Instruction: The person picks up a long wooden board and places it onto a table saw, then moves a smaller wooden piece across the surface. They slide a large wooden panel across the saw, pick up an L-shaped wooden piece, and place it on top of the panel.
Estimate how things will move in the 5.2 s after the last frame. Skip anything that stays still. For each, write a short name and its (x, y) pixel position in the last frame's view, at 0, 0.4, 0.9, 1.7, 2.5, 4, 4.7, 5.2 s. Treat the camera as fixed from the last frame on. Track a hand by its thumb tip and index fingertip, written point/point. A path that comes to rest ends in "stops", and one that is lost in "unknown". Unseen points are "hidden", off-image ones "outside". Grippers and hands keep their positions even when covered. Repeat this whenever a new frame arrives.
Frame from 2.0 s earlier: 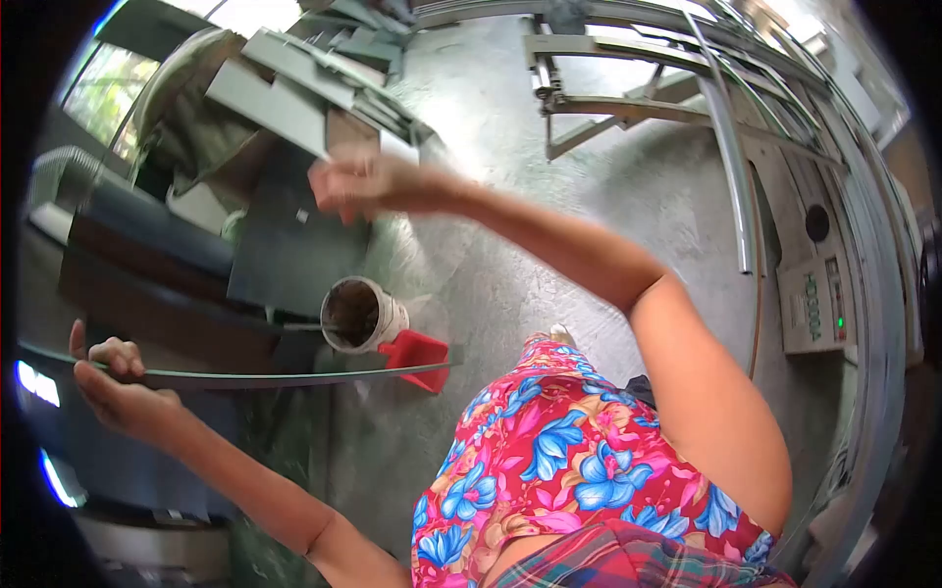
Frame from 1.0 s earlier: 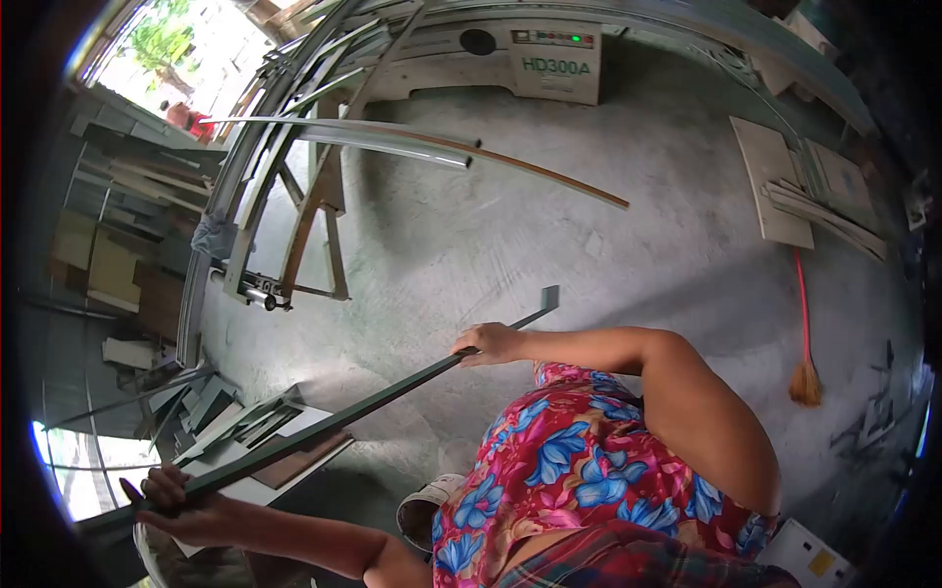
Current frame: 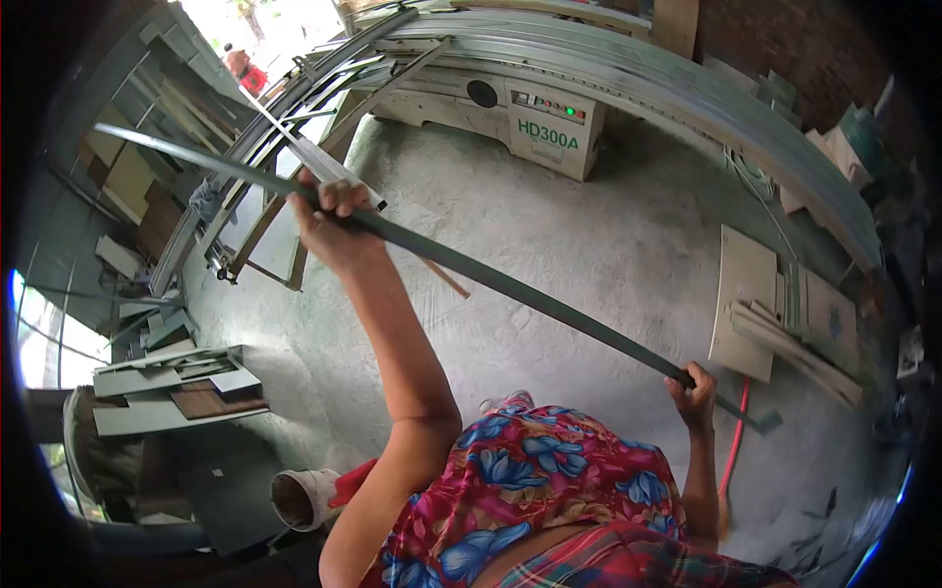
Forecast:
long dark green board strip: (468, 266) (568, 163) (621, 86) (668, 62) (656, 52) (642, 45) stops
left hand: (287, 197)/(308, 173) (433, 97)/(452, 85) (561, 48)/(570, 52) (641, 46)/(633, 49) (642, 44)/(628, 48) (642, 71)/(635, 72) (636, 81)/(629, 83) (637, 93)/(632, 94)
right hand: (667, 378)/(680, 380) (717, 294)/(727, 300) (749, 208)/(756, 214) (762, 125)/(765, 124) (742, 104)/(743, 101) (694, 79)/(693, 76) stops

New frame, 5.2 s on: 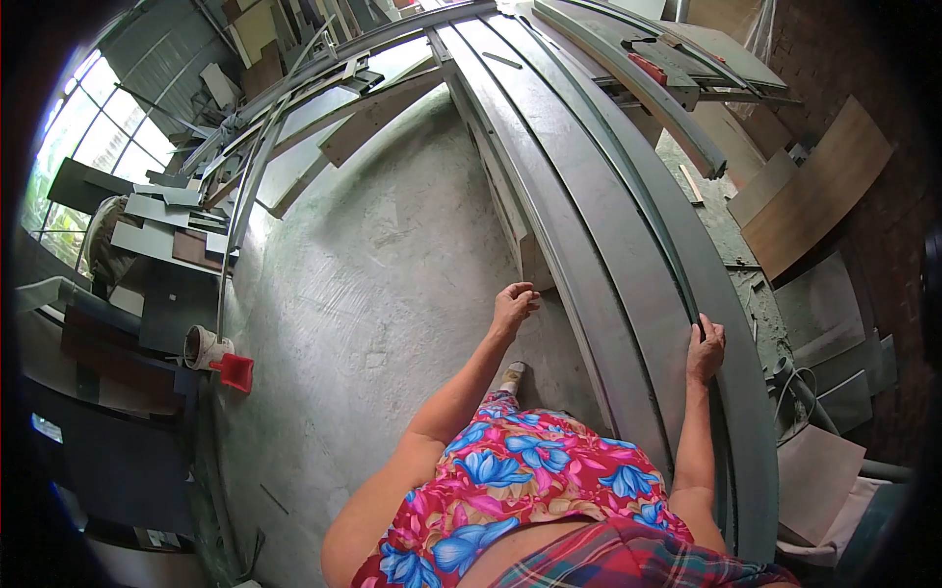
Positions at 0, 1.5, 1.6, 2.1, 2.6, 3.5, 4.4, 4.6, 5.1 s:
long dark green board strip: (651, 213) (659, 235) (658, 235) (656, 234) (667, 220) (657, 182) (626, 135) (623, 128) (609, 112)
grey sliding saw table: (621, 228) (639, 236) (639, 235) (634, 232) (614, 214) (586, 167) (541, 117) (540, 105) (533, 87)
left hand: (530, 291)/(532, 286) (575, 266)/(546, 261) (575, 267)/(546, 261) (571, 260)/(543, 255) (558, 241)/(531, 238) (535, 193)/(512, 194) (515, 151)/(495, 154) (509, 142)/(489, 146) (498, 125)/(480, 129)
right hand: (697, 328)/(705, 316) (703, 354)/(710, 341) (704, 353)/(710, 341) (699, 345)/(705, 333) (707, 316)/(712, 304) (694, 255)/(697, 246) (664, 199)/(668, 192) (656, 187)/(660, 181) (638, 161)/(641, 154)

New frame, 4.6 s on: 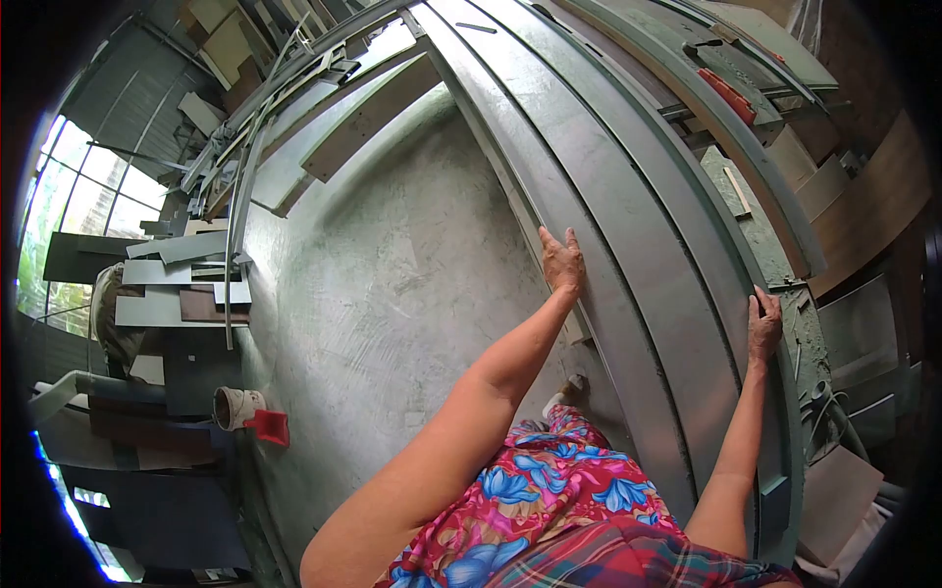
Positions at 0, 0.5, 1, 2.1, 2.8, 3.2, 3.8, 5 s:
long dark green board strip: (720, 201) (700, 185) (699, 176) (686, 154) (683, 143) (684, 143) (696, 163) (739, 227)
grey sliding saw table: (633, 209) (616, 185) (607, 165) (580, 132) (578, 121) (583, 122) (596, 146) (639, 228)
left hand: (570, 230)/(540, 230) (549, 196)/(521, 197) (534, 174)/(509, 177) (514, 139)/(493, 144) (515, 131)/(503, 154) (516, 134)/(507, 158) (529, 157)/(519, 182) (599, 284)/(590, 306)
right hand: (755, 298)/(759, 287) (737, 259)/(741, 247) (728, 223)/(732, 212) (700, 175)/(704, 167) (693, 163)/(698, 158) (694, 163)/(698, 159) (715, 197)/(719, 190) (776, 340)/(785, 328)

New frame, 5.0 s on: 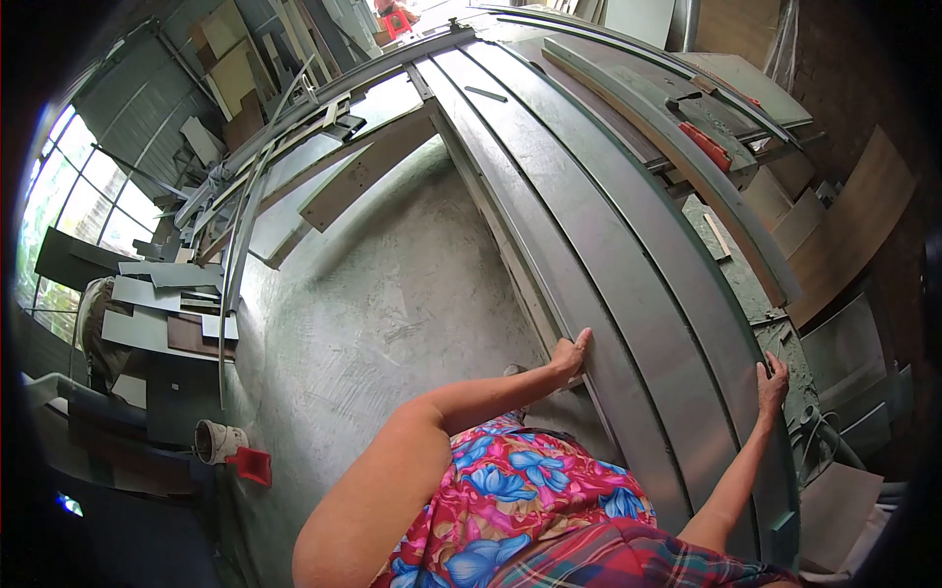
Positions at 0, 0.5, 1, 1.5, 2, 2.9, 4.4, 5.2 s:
small notched wooden piece: hidden hidden (508, 45) (508, 45) (508, 45) (512, 36) (440, 31) (299, 150)
grey sliding saw table: (626, 275) (639, 311) (644, 289) (603, 236) (574, 190) (530, 133) stops
left hand: (589, 328)/(581, 350) (621, 396)/(610, 414) (603, 446)/(601, 447) (445, 287)/(450, 291) (431, 161)/(438, 164) (506, 48)/(508, 43) (428, 31)/(446, 32) (302, 156)/(300, 164)
right hand: (762, 366)/(770, 353) (695, 351)/(707, 328) (622, 333)/(631, 310) (565, 265)/(578, 249) (550, 205)/(562, 192) (526, 154)/(554, 154) (526, 158)/(545, 148) (526, 167)/(536, 152)

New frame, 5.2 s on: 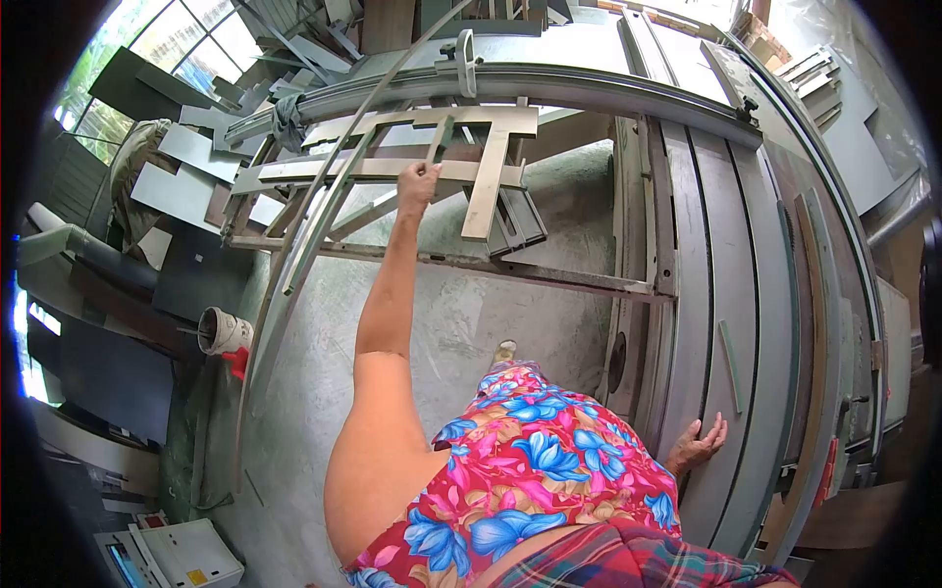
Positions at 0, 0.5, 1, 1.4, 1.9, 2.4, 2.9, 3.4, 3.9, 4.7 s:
small notched wooden piece: (439, 143) (419, 126) (426, 106) (431, 108) (427, 111) (427, 111) hidden hidden hidden hidden
grey sliding saw table: (736, 353) (736, 353) (736, 353) (736, 353) (736, 353) (736, 353) (736, 353) (736, 353) (736, 353) (688, 508)
left hand: (439, 165)/(432, 169) (420, 145)/(407, 148) (425, 119)/(411, 119) (439, 122)/(416, 110) (463, 91)/(445, 75) (551, 241)/(555, 222) (507, 351)/(510, 334) (512, 443)/(516, 425) (619, 490)/(617, 475) (654, 466)/(659, 444)
right hand: (701, 423)/(721, 415) (701, 419)/(721, 416) (670, 432)/(689, 431) (653, 431)/(673, 430) (656, 445)/(677, 448) (684, 495)/(698, 494) (690, 534)/(701, 533) (653, 563)/(666, 561) outside (636, 555)/(667, 550)

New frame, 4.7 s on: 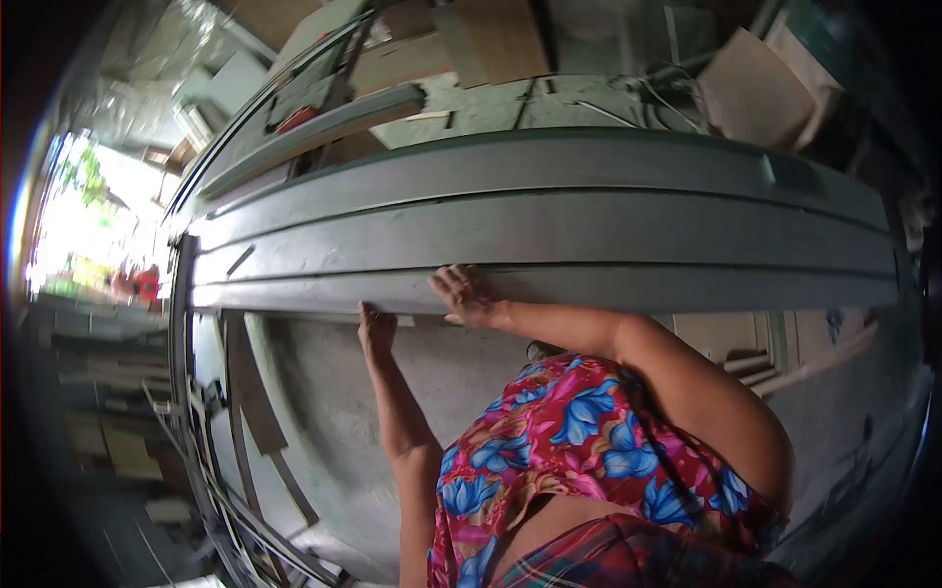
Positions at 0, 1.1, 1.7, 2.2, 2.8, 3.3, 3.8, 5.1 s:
long dark green board strip: (508, 135) (508, 135) (508, 135) (508, 135) (497, 120) (467, 143) (450, 141) (476, 137)
grey sliding saw table: (493, 228) (391, 225) (381, 222) (409, 211) (430, 200) (442, 197) (438, 194) (439, 211)
left hand: (385, 299)/(376, 293) (362, 299)/(384, 305) (354, 300)/(376, 310) (362, 295)/(384, 305) (374, 286)/(401, 300) (395, 280)/(419, 290) (398, 277)/(421, 289) (380, 295)/(397, 314)
right hand: (451, 316)/(435, 279) (455, 317)/(429, 289) (450, 318)/(425, 288) (629, 112)/(625, 82) (645, 83)/(640, 74) (609, 97)/(603, 86) (554, 101)/(551, 90) (558, 100)/(544, 91)

